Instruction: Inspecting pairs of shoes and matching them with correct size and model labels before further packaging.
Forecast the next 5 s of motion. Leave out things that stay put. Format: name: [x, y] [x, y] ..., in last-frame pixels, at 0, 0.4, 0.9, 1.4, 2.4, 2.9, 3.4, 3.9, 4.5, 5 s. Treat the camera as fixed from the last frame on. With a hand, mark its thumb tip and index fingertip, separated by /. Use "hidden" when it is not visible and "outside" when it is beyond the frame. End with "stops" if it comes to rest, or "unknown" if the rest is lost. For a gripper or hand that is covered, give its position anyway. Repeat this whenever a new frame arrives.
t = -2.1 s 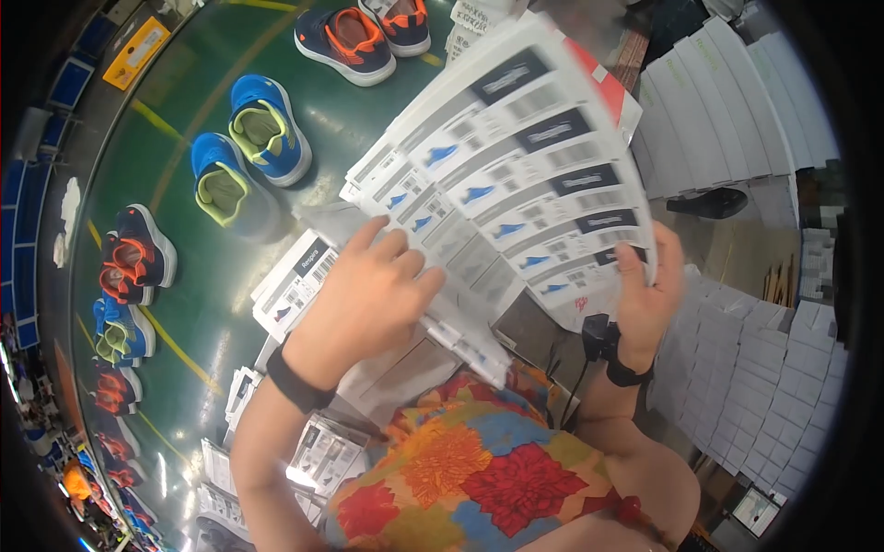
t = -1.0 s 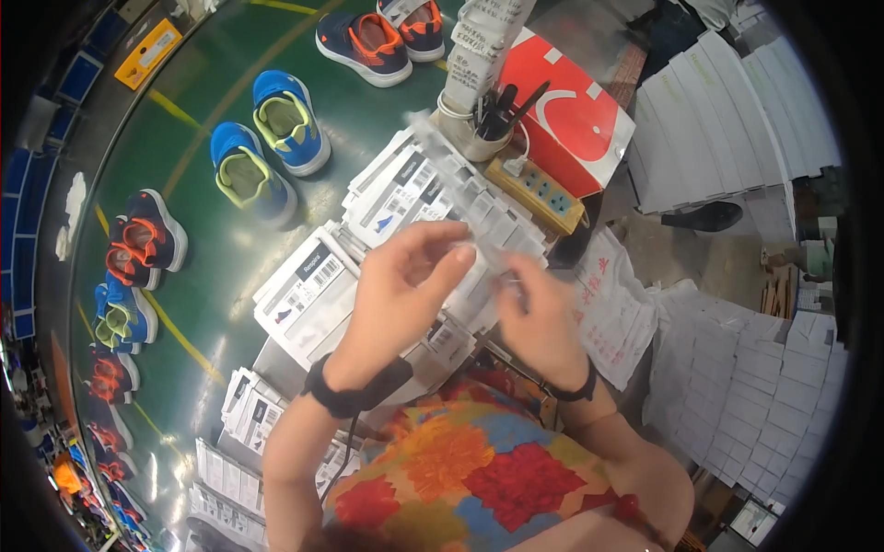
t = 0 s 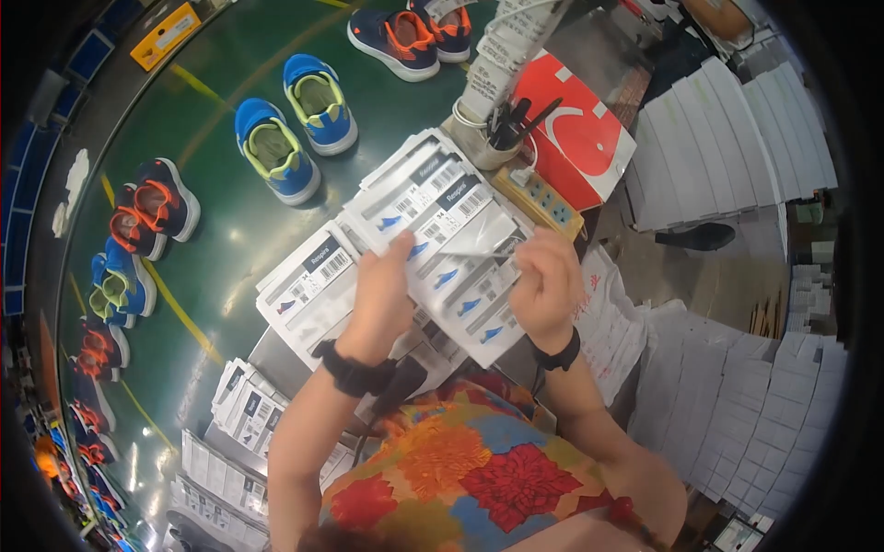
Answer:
label sheet with blue shoe pictures: [449, 255] [469, 231] [440, 237] [473, 222] stops
blue shoe label: [477, 259] [565, 239] [334, 81] [337, 71] [341, 67] hidden hidden hidden hidden hidden
navy and orange left sneaker: [135, 224] [135, 224] [135, 224] [135, 224] [141, 210] [143, 397] [193, 454] [178, 457] [213, 452] [143, 489]
navy and orange right sneaker: [168, 200] [168, 200] [168, 200] [168, 200] [187, 189] [206, 374] [262, 406] [247, 425] [267, 416] [243, 389]
left hand: [411, 228]/[420, 220] [442, 214]/[444, 218] [460, 237]/[393, 206] [166, 293]/[133, 295] [208, 222]/[181, 200] [276, 454]/[230, 431] [252, 452]/[226, 452] [202, 418]/[207, 420] [283, 462]/[247, 431] [140, 456]/[130, 416]
right hand: [523, 246]/[524, 240] [627, 234]/[627, 232] [355, 77]/[377, 67] [339, 73]/[386, 34] [434, 287]/[440, 254] [303, 428]/[263, 366] [294, 419]/[269, 412] [197, 388]/[219, 385] [307, 446]/[271, 431] [211, 384]/[176, 323]

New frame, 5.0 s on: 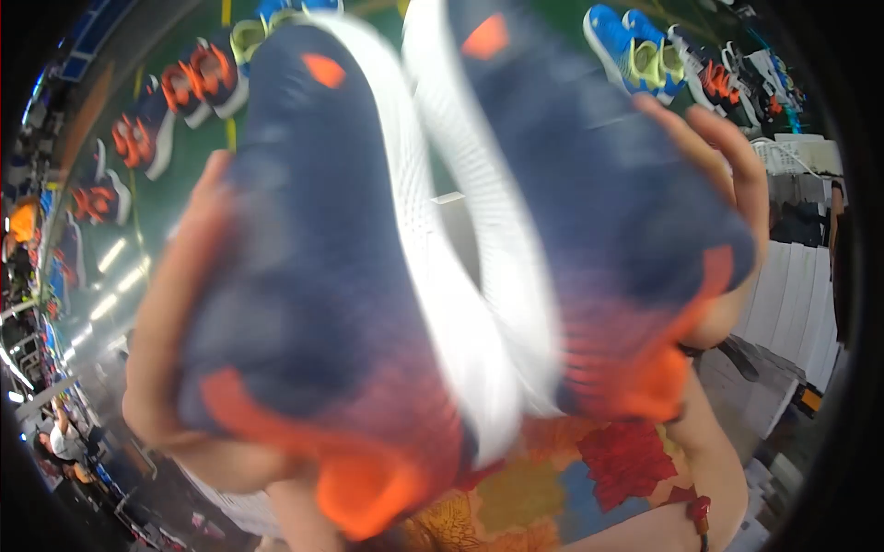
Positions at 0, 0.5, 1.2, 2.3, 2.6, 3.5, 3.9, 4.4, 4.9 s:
navy and orange left sneaker: [331, 262] [462, 95] [532, 43] stops
navy and orange right sneaker: [580, 221] [583, 97] [635, 82] stops
bunch of label sheets: [558, 234] [558, 234] [541, 236] [506, 302] [503, 324] [534, 238] [503, 207] [357, 158] [434, 247]
nearly empty label backing sheet: hidden hidden hidden hidden [553, 251] [557, 182] [467, 184] [342, 151] hidden
navy shoe label: hidden hidden hidden hidden [554, 328] [613, 341] [577, 305] [670, 212] [671, 57]
left hand: [254, 209]/[276, 142] [376, 104]/[382, 83] [468, 239]/[454, 211] [414, 267]/[417, 243] [409, 275]/[428, 251] [507, 293]/[491, 204] [481, 248]/[473, 236] [328, 209]/[341, 170] [473, 220]/[518, 252]
right hand: [674, 196]/[675, 123] [626, 112]/[601, 82] [625, 281]/[623, 279] [581, 379]/[577, 361] [589, 315]/[605, 311] [667, 290]/[670, 269] [610, 277]/[635, 243] [691, 155]/[697, 146] [647, 100]/[622, 63]

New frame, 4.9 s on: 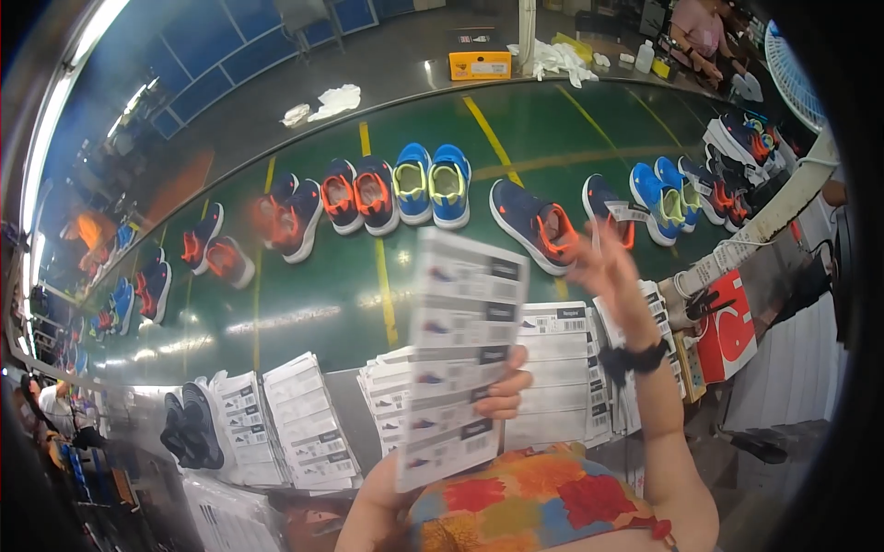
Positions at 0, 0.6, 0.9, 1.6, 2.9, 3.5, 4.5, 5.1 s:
blue and lime left sneaker: [413, 184] [413, 184] [413, 184] [408, 389] [405, 364] [407, 311] [498, 203] [498, 203]
blue and lime right sneaker: [450, 185] [450, 185] [459, 183] [457, 362] [470, 353] [517, 302] [570, 236] [570, 236]
navy and orange left sneaker: [341, 196] [352, 184] [325, 204] [381, 187] stops
navy and orange right sneaker: [376, 195] [392, 187] [359, 221] [385, 211] stops
left hand: [485, 350]/[513, 369] [411, 225]/[392, 206] [361, 257]/[343, 237] [410, 435]/[393, 390] [431, 359]/[409, 328] [374, 342]/[404, 299] [597, 337]/[606, 303] [620, 367]/[624, 328]
right hand: [606, 256]/[594, 230] [600, 300]/[606, 249] [467, 224]/[456, 184] [474, 457]/[465, 425] [458, 332]/[467, 311] [568, 320]/[520, 322] [666, 320]/[667, 317] [656, 327]/[658, 330]

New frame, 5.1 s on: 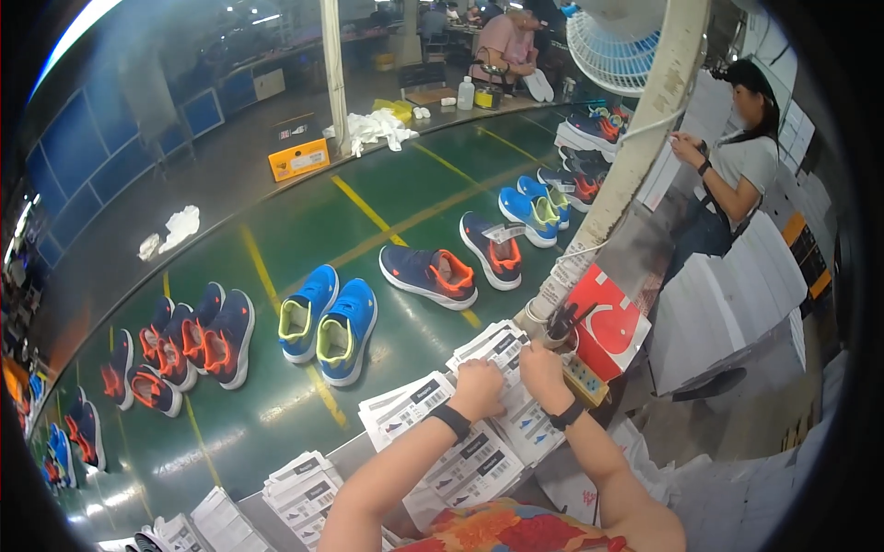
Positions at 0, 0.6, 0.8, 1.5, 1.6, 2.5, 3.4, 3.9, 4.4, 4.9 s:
blue and lime left sneaker: [308, 313] [308, 313] [308, 313] [320, 318] [386, 319] stops
navy and orange left sneaker: [202, 327] [202, 327] [202, 327] [202, 327] [202, 327] [217, 369] [285, 513] [286, 513] [286, 500] [223, 492]
navy and orange right sneaker: [231, 338] [231, 338] [231, 338] [231, 338] [231, 338] [246, 374] [311, 497] [315, 490] [321, 486] [265, 471]
blue shoe label: hidden [512, 376] [529, 359] [432, 372] [431, 391] [383, 309] stops
left hand: [499, 413]/[488, 376] [497, 411]/[492, 378] [415, 368]/[395, 326] [367, 366]/[351, 334] [325, 366]/[304, 328] [227, 395]/[225, 391] [297, 517]/[277, 498] [271, 478]/[272, 486] [303, 530]/[282, 496] [216, 519]/[189, 485]
right hand: [524, 359]/[527, 360] [550, 356]/[566, 365] [574, 350]/[583, 358] [515, 332]/[504, 357] [509, 325]/[498, 353] [424, 341]/[450, 287] [328, 486]/[324, 474] [286, 450]/[305, 454] [375, 506]/[342, 486] [350, 462]/[333, 415]

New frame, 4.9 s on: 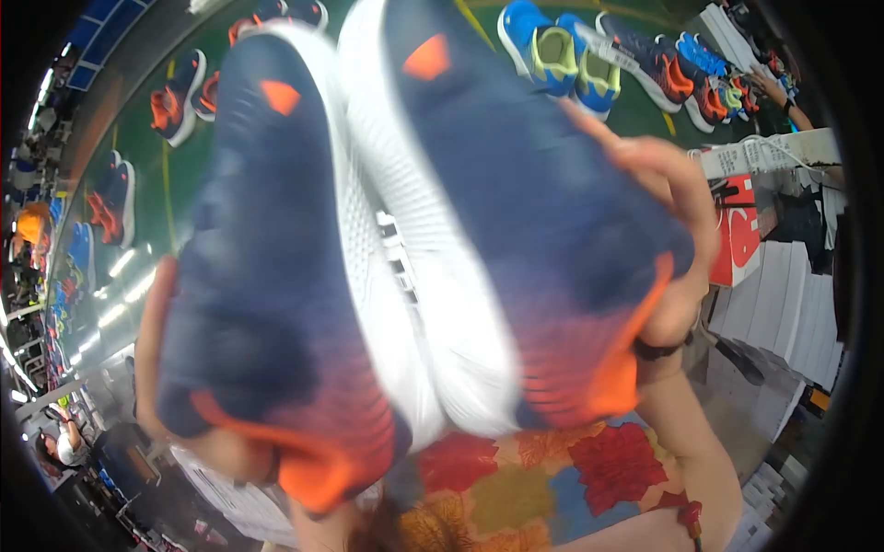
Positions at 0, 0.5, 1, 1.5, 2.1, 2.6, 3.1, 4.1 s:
navy and orange left sneaker: [283, 262] [425, 204] [426, 80] [468, 78] stops
navy and orange right sneaker: [511, 221] [610, 203] [531, 100] [575, 100] stops
navy shoe label: hidden hidden hidden [602, 264] [602, 264] [634, 269] [591, 321] [569, 83]
left hand: [250, 314]/[212, 245] [314, 223]/[315, 192] [391, 100]/[379, 59] [520, 308]/[505, 312] [515, 303]/[539, 241] [534, 312]/[534, 242] [446, 283]/[515, 266] [356, 179]/[304, 134]
right hand: [599, 244]/[585, 145] [576, 220]/[565, 165] [541, 115]/[532, 91] [604, 289]/[621, 269] [527, 285]/[534, 262] [687, 266]/[680, 264] [579, 333]/[620, 300] [570, 105]/[624, 60]

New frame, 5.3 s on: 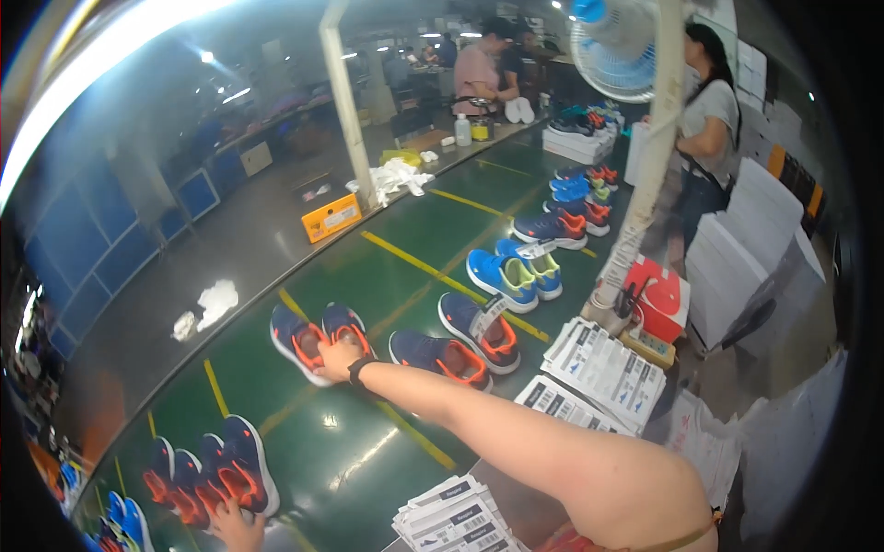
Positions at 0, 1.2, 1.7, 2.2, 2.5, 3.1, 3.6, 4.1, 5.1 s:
navy and orange left sneaker: [301, 345] [482, 549] [483, 549] [459, 538] [462, 538] [450, 540] [444, 544] [433, 523] [424, 525]
navy and orange right sneaker: [348, 335] [532, 507] [531, 507] [557, 501] [569, 504] [524, 509] [506, 511] [493, 502] [493, 503]
navy and orange sneaker: [249, 465] [289, 460] stops
left hand: [262, 523]/[235, 503] outside/[455, 550] outside/[458, 546] outside/[455, 544] outside outside outside outside outside/[337, 533]
right hand: [317, 374]/[323, 351] outside/[505, 550] outside/[504, 551] outside [553, 526]/[545, 506] [537, 515]/[508, 497] [542, 518]/[518, 506] [541, 519]/[509, 506] [535, 520]/[506, 507]

